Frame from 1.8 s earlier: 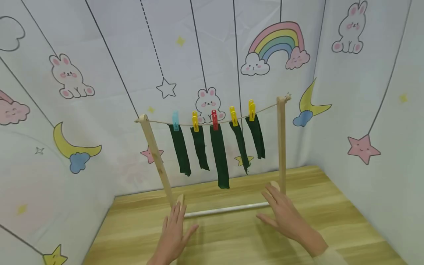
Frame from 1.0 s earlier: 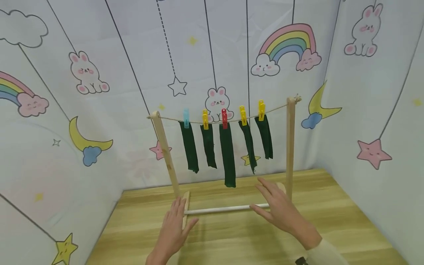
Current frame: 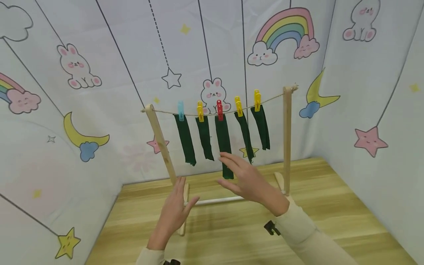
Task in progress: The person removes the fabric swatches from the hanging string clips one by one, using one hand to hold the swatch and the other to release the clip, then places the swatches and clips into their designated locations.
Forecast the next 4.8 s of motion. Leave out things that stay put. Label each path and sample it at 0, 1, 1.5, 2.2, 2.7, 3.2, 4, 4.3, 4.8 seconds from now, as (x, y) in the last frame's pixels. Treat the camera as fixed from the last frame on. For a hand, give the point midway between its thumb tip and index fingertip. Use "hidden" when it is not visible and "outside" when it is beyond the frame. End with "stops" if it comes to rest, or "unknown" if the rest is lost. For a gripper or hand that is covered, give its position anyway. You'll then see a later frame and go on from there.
dark green fabric strip: (186, 140) (186, 140) (186, 140) (186, 140) (186, 140) (187, 141) (186, 143) (186, 142) (186, 151)
left hand: (188, 185) (184, 170) (184, 163) (185, 156) (188, 154) (190, 155) (188, 159) stops
right hand: (214, 169) (199, 145) (191, 132) (182, 119) (179, 112) (174, 107) (175, 113) (175, 111) (173, 106)

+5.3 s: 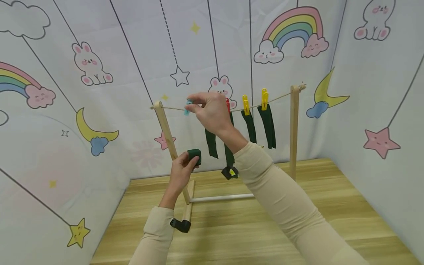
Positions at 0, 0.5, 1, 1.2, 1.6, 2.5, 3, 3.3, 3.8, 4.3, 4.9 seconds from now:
light blue clothespin: (187, 107) (196, 111) (216, 119) (227, 125) (248, 141) (282, 182) (293, 211) (299, 224) (302, 235) (304, 237) (304, 239)
dark green fabric strip: (195, 155) (194, 158) (195, 161) (194, 163) (192, 169) (197, 188) (196, 198) (199, 204) (202, 215) (203, 226) (197, 231)
left hand: (195, 157) (194, 160) (195, 162) (195, 163) (194, 170) (198, 188) (196, 197) (199, 203) (203, 213) (201, 233) (189, 243)
right hand: (183, 104) (190, 115) (210, 120) (221, 125) (241, 141) (273, 179) (283, 207) (288, 218) (293, 227) (294, 228) (293, 231)

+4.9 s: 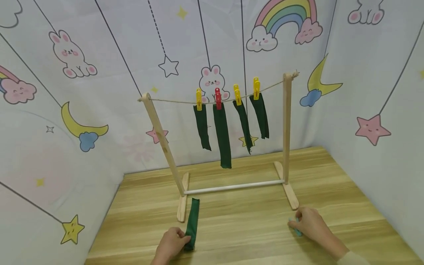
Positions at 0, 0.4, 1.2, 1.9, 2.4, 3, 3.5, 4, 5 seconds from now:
left hand: (185, 236) (184, 238) (183, 241) (178, 233) (182, 213) (186, 189) (189, 172) (187, 155) (196, 136)
right hand: (286, 220) (286, 219) (286, 220) (287, 210) (273, 192) (252, 172) (243, 151) (228, 137) (203, 112)

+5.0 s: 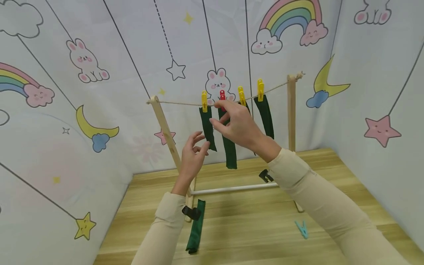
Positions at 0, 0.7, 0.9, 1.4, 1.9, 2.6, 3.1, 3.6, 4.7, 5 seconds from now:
left hand: (202, 136) (204, 132) (203, 130) (204, 130) (207, 131) (205, 131) (206, 130) (205, 128) (203, 129) (204, 133)
right hand: (208, 114) (201, 104) (199, 100) (196, 98) (199, 95) (198, 99) (198, 99) (197, 98) (201, 90) (204, 90)

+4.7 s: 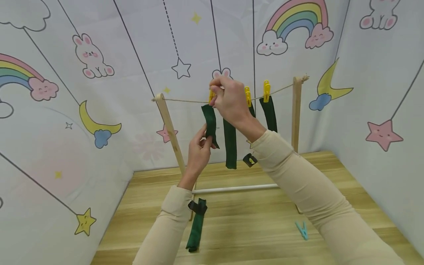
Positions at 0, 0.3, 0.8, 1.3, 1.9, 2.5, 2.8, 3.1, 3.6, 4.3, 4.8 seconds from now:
yellow clothespin: (211, 96) (214, 96) (224, 106) (243, 124) (267, 148) (292, 175) (300, 191) (307, 206) (314, 223) (316, 230) (315, 230)
dark green fabric strip: (211, 126) (211, 132) (207, 137) (205, 145) (205, 161) (205, 178) (207, 188) (211, 201) (211, 215) (209, 221) (209, 222)
left hand: (207, 128) (207, 132) (202, 136) (200, 143) (199, 156) (199, 172) (201, 179) (204, 187) (208, 203) (208, 216) (206, 216)
right hand: (207, 89) (210, 89) (219, 102) (238, 118) (261, 144) (283, 171) (291, 184) (297, 198) (307, 212) (308, 219) (308, 220)

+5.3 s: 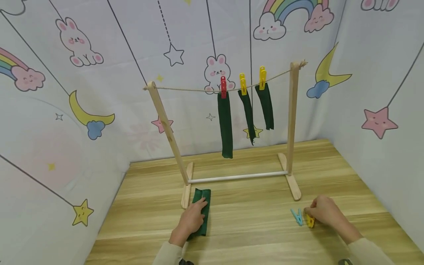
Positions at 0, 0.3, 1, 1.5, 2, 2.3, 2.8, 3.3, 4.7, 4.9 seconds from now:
left hand: (202, 207) (203, 208) (202, 207) (202, 203) (202, 188) (205, 176) (208, 154) (213, 134) (220, 116) (220, 116)
right hand: (303, 211) (303, 211) (302, 209) (304, 204) (293, 185) (284, 170) (269, 146) (245, 124) (216, 81) (216, 80)

